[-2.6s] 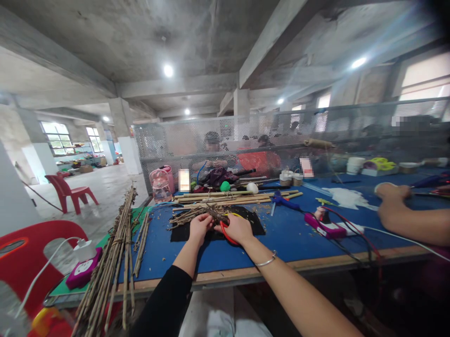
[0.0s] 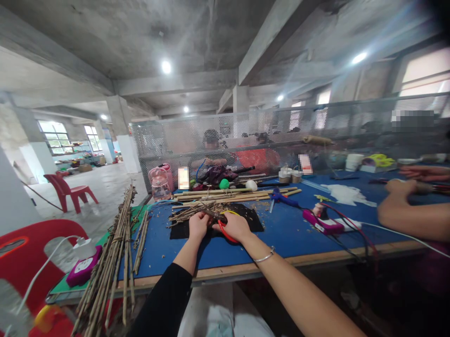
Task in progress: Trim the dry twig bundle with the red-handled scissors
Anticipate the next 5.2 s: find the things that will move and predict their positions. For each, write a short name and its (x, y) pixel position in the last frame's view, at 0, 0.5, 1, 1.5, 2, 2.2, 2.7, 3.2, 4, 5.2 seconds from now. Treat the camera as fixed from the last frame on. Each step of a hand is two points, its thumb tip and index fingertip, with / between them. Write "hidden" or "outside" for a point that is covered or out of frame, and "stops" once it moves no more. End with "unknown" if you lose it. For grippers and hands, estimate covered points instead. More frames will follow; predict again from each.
red-handled scissors: (220, 221) (220, 220) (220, 222) (220, 220) (220, 222) (220, 223) (223, 219) (225, 214) (225, 210) (228, 212)
left hand: (210, 215)/(212, 218) (211, 212)/(212, 213) (210, 212)/(211, 216) (210, 212)/(211, 214) (208, 213)/(210, 218) (208, 214)/(210, 219) (207, 215)/(205, 211) (181, 215)/(181, 214) (207, 208)/(207, 210) (200, 201)/(202, 200)
right hand: (215, 225)/(223, 220) (215, 224)/(224, 221) (214, 225)/(225, 223) (214, 226)/(224, 220) (214, 226)/(223, 223) (215, 226)/(224, 223) (218, 221)/(227, 219) (220, 217)/(229, 216) (221, 211)/(226, 210) (223, 217)/(225, 218)

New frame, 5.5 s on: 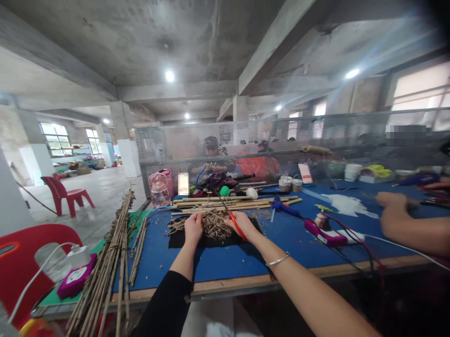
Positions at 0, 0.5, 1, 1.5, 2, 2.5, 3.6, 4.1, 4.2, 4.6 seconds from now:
red-handled scissors: (232, 219) (226, 219) (226, 220) (233, 224) (226, 224) (223, 232) (229, 225) stops
left hand: (203, 213)/(205, 218) (209, 215)/(210, 214) (206, 216)/(208, 223) (203, 218)/(199, 211) (208, 214)/(208, 216) (209, 215)/(210, 215) (206, 213)/(206, 215) (204, 218)/(207, 220) (202, 218)/(205, 220) (208, 217)/(209, 220)
right hand: (226, 222)/(228, 224) (217, 221)/(219, 225) (218, 225)/(218, 227) (226, 228)/(227, 229) (224, 231)/(225, 230) (219, 234)/(221, 235) (225, 234)/(225, 231) (227, 236)/(228, 236) (228, 235)/(228, 236) (223, 231)/(224, 231)

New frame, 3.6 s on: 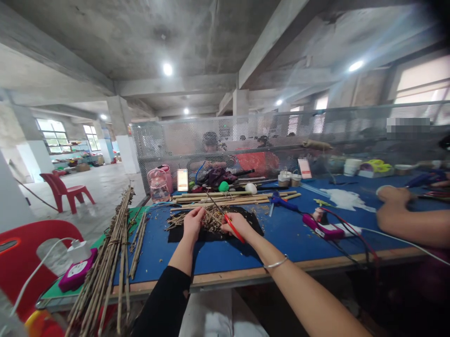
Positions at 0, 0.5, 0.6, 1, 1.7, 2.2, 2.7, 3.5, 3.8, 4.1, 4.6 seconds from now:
thin dry twig: hidden (213, 217) (213, 217) (213, 218) (216, 235) (221, 236) (220, 235) stops
left hand: (205, 208)/(205, 210) (203, 213)/(206, 215) (202, 213)/(204, 215) (208, 212)/(208, 215) (215, 214)/(216, 215) (216, 215)/(219, 219) (216, 218)/(219, 221) (215, 216)/(218, 217) stops
right hand: (224, 228)/(224, 226) (226, 230)/(227, 231) (227, 229)/(227, 230) (222, 226)/(223, 226) (213, 223)/(218, 223) stops

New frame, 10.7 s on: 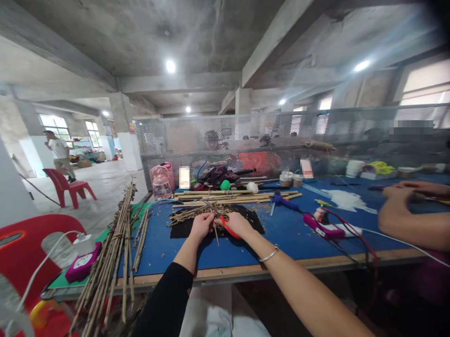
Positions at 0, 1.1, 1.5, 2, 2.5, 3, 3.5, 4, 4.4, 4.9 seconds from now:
left hand: (216, 213)/(217, 219) (216, 212)/(216, 216) (209, 208)/(211, 209) (215, 213)/(216, 221) (214, 214)/(215, 215) (208, 207)/(207, 207) (206, 207)/(207, 206) (213, 211)/(212, 213) (204, 206)/(205, 211) (202, 205)/(203, 210)
right hand: (216, 221)/(225, 224) (214, 222)/(224, 224) (216, 223)/(219, 223) (222, 222)/(221, 221) (226, 220)/(225, 220) (228, 222)/(228, 224) (218, 225)/(227, 225) (218, 222)/(227, 228) (218, 223)/(227, 225) (215, 226)/(225, 228)

